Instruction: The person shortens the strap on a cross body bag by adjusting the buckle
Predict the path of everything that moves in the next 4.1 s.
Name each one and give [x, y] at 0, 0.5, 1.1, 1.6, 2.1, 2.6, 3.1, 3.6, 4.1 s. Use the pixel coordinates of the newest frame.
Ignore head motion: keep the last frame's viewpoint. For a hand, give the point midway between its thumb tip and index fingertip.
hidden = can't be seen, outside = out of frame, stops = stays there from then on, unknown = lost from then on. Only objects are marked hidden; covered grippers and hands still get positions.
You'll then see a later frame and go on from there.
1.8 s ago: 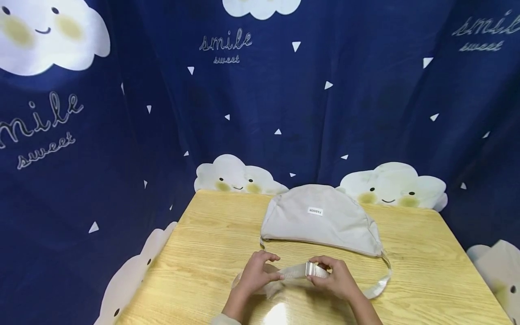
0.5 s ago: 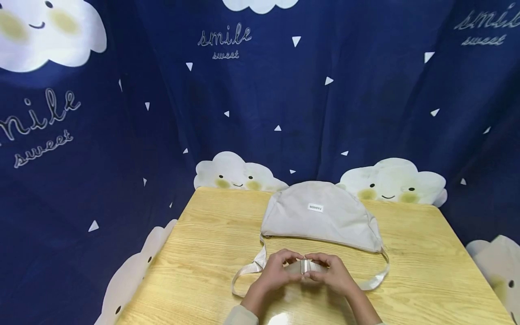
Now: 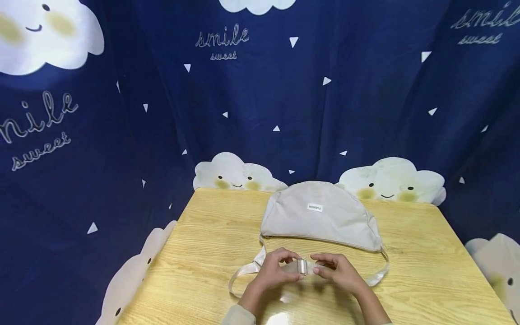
left hand: [303, 268] [304, 265] [307, 270] [305, 269] [304, 268] [308, 270] [313, 272] [310, 269] [308, 267]

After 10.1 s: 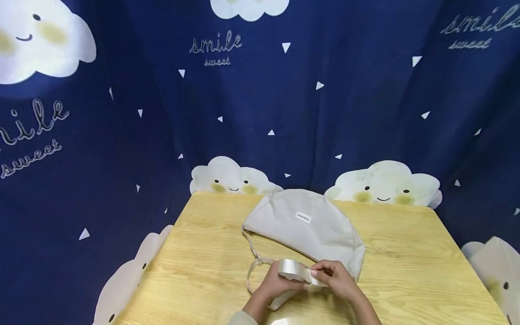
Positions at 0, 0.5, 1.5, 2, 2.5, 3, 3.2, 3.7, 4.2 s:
left hand: [309, 276] [305, 274] [306, 273] [305, 272] [305, 273] [300, 272] [298, 273] [295, 279] [293, 283]

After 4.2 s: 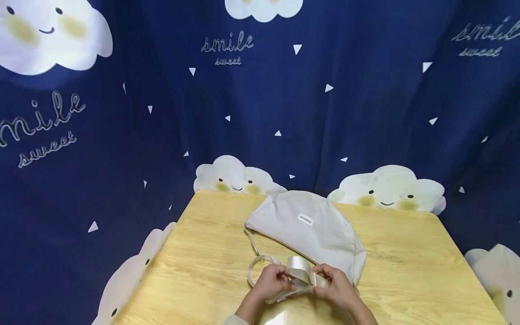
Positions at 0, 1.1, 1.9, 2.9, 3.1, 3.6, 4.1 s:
left hand: [297, 284] [295, 278] [293, 273] [291, 276] [297, 277] [293, 274] [285, 271]

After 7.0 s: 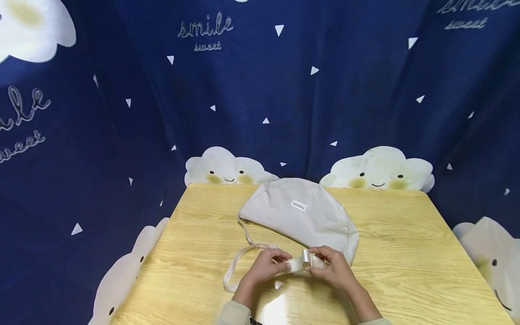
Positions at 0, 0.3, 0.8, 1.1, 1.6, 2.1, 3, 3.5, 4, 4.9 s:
left hand: [292, 262] [298, 261] [285, 258] [284, 257] [281, 259] [276, 251] [245, 226] [245, 219] stops
right hand: [310, 261] [311, 260] [315, 260] [315, 260] [313, 267] [315, 272] [329, 273] [333, 272] [334, 276] [347, 273]

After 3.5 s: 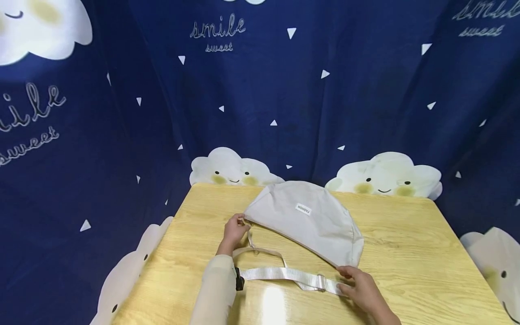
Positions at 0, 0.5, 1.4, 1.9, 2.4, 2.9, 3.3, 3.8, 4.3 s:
right hand: [339, 278] [339, 281] [353, 279] [357, 285] [381, 274] [395, 269] [394, 274] [371, 287] [400, 281]

